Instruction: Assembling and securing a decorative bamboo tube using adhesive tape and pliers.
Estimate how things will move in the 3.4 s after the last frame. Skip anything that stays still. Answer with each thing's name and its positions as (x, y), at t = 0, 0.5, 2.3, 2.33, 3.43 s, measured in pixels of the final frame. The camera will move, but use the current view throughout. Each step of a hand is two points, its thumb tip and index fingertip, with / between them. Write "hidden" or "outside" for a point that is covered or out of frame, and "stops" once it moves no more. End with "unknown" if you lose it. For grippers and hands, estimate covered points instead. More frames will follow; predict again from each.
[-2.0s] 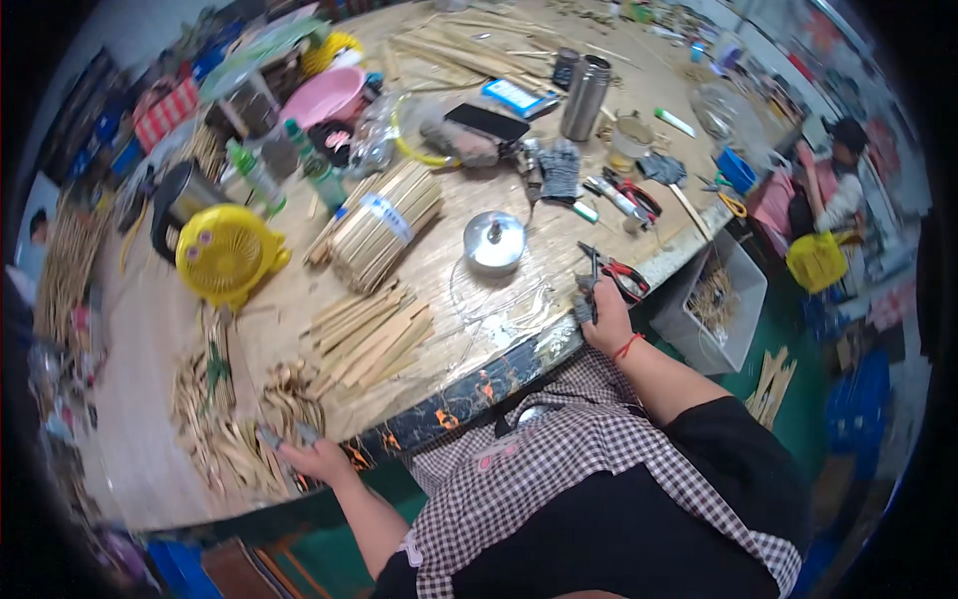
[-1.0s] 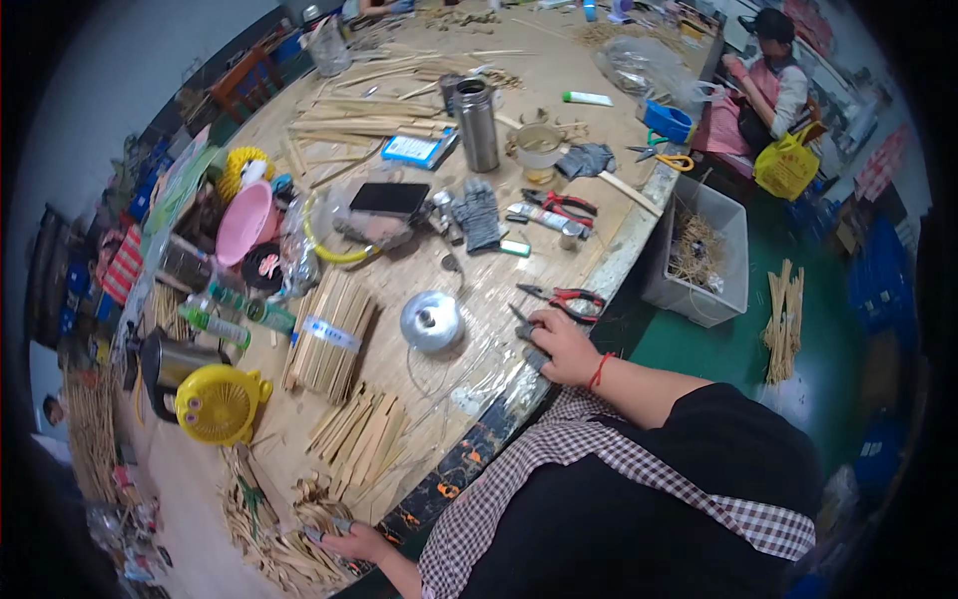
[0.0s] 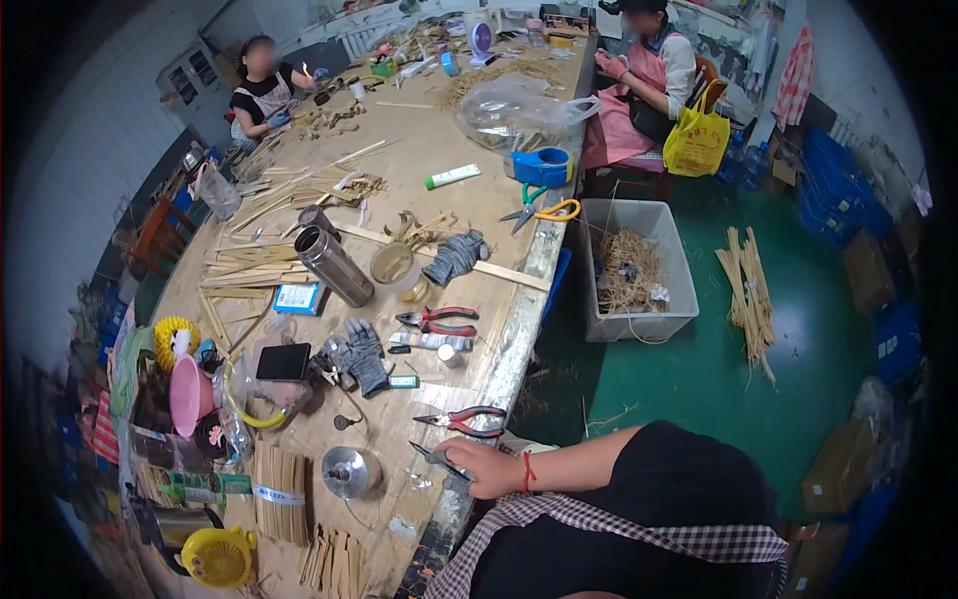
clear plastic cup: (397, 271) (397, 271) (397, 271) (397, 271) (368, 235)
left hand: (378, 566)/(349, 563) (376, 564)/(346, 560) (387, 594)/(363, 595) (389, 591)/(364, 592) (397, 582)/(377, 587)
right hand: (465, 481)/(441, 461) (470, 423)/(465, 406) (479, 415)/(471, 401) (475, 411)/(468, 398) (365, 255)/(379, 193)

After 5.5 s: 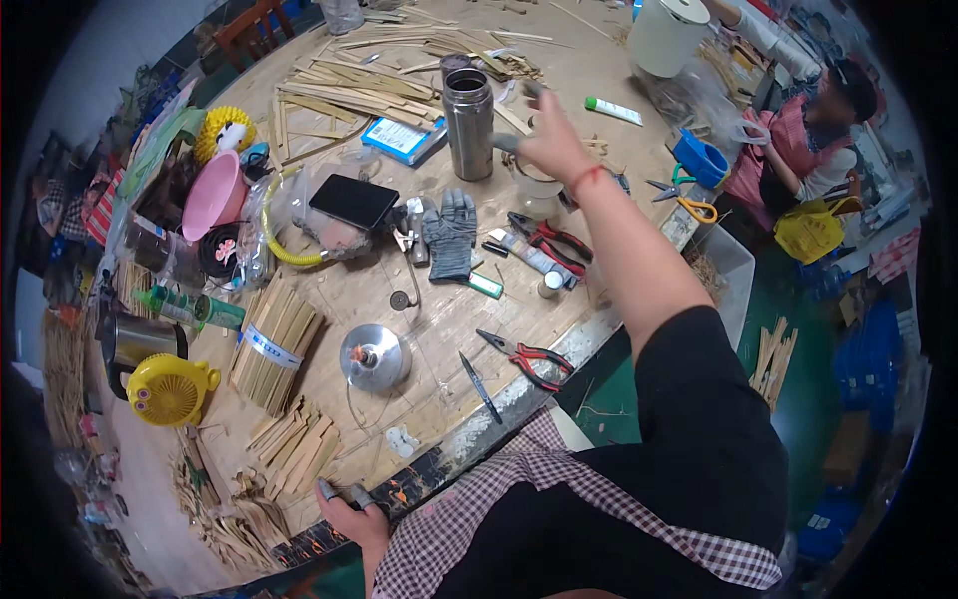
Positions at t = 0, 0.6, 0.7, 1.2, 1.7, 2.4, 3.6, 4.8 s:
stainless steel thermos: (469, 126) (522, 68) (579, 59) (648, 111) (656, 112) stops
right hand: (501, 146)/(531, 97) (525, 57)/(559, 39) (584, 49)/(614, 36) (644, 98)/(674, 93) (678, 138)/(701, 135) (616, 248)/(621, 252) (616, 248)/(622, 255) (614, 256)/(619, 254)

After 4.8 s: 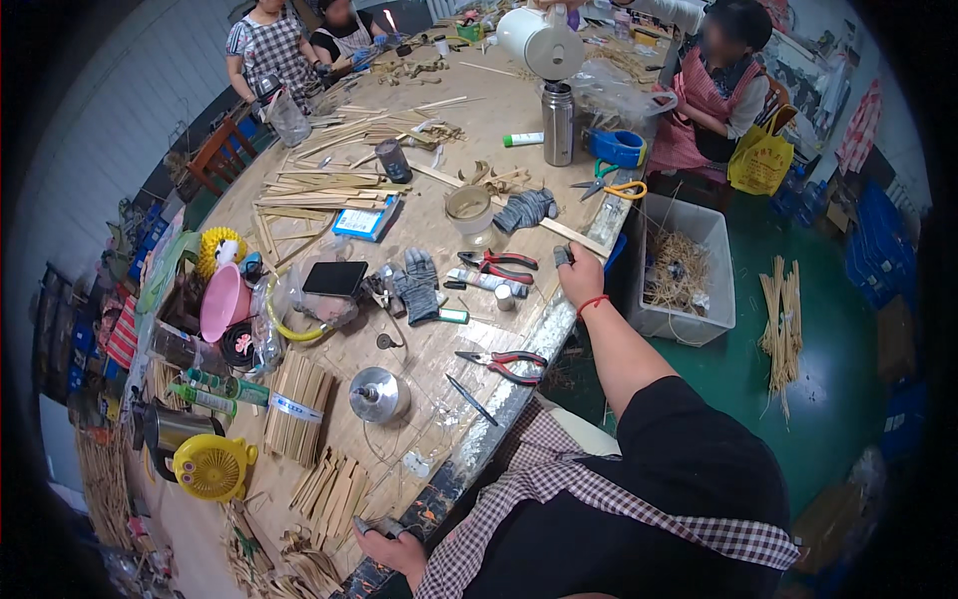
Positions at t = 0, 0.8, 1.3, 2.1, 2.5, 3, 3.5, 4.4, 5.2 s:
stainless steel thermos: (558, 124) (558, 124) (558, 124) (558, 124) (558, 124) (558, 124) (558, 124) (557, 130) (411, 196)
right hand: (562, 259)/(567, 256) (563, 261)/(568, 257) (563, 261)/(568, 257) (563, 260)/(568, 256) (562, 260)/(568, 258) (561, 261)/(568, 261) (574, 209)/(579, 199) (552, 115)/(576, 101) (401, 186)/(415, 156)

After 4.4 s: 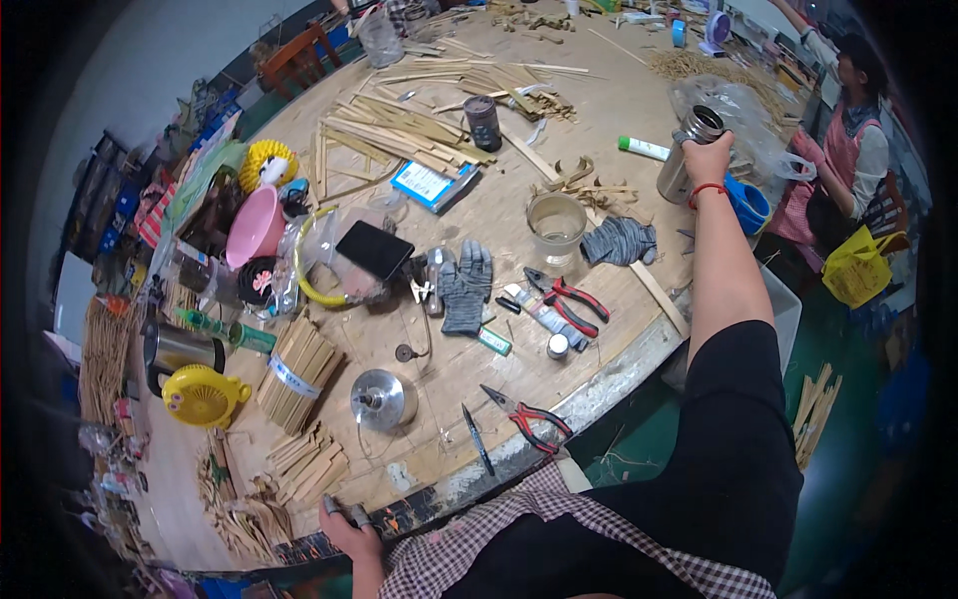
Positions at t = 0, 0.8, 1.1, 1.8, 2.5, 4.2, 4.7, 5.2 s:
stainless steel thermos: (686, 156) (481, 187) stops
left hand: (354, 511)/(327, 501) (360, 508)/(337, 501) (363, 510)/(343, 504) (362, 507)/(346, 507) (412, 537)/(406, 537) unknown
right hand: (685, 136)/(716, 130) (481, 163)/(510, 131) (493, 156)/(519, 129) (547, 381)/(535, 380) (441, 549)/(411, 543) (422, 501)/(424, 499) (428, 509)/(418, 506) (424, 507)/(416, 506)

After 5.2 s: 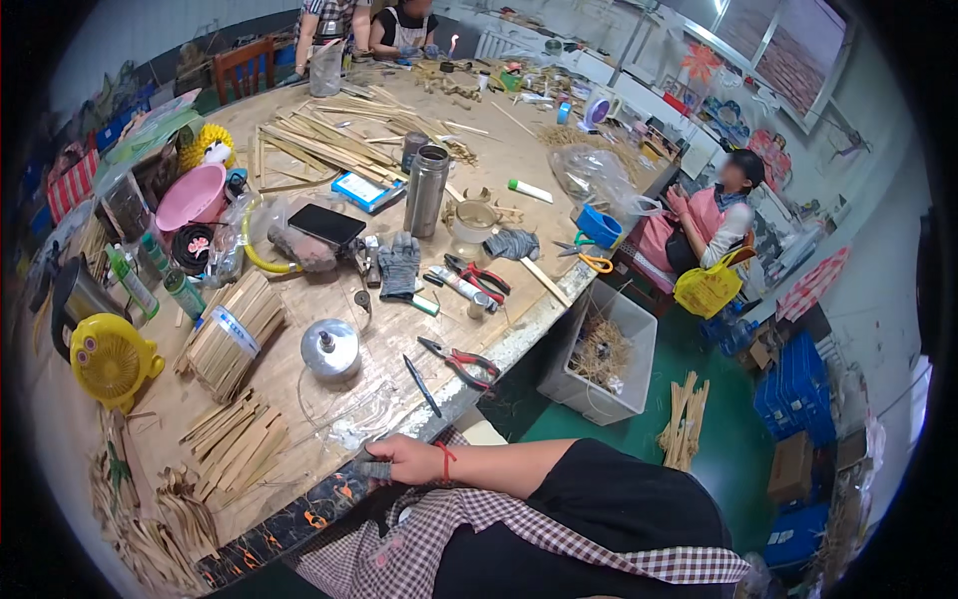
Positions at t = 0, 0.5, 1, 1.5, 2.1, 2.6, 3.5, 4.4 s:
short flat bamboo strip: hidden hidden hidden hidden (266, 453) (280, 439) (377, 469) (326, 451)
right hand: (372, 473)/(363, 474) (372, 474)/(362, 474) (369, 473)/(364, 469) (415, 437)/(405, 437) (454, 397)/(440, 381) (444, 395)/(429, 375) (402, 456)/(398, 448) (447, 405)/(457, 398)

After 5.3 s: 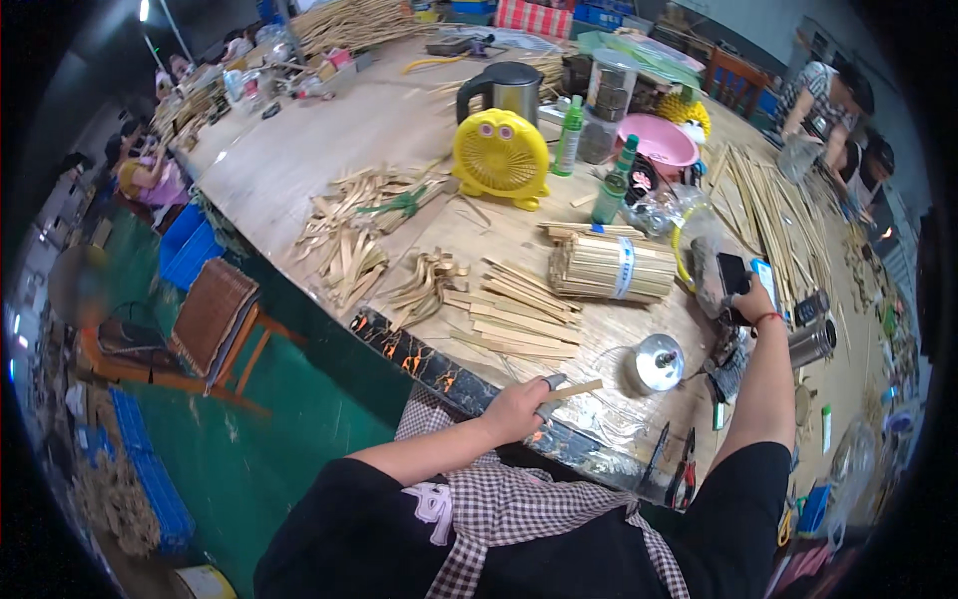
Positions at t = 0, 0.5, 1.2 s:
black smartphone: (733, 283) (770, 294) (585, 415)
left hand: (550, 408)/(554, 381) (545, 402)/(550, 386) (564, 418)/(574, 404)
right hand: (732, 298)/(745, 274) (767, 321)/(783, 296) (572, 440)/(604, 408)

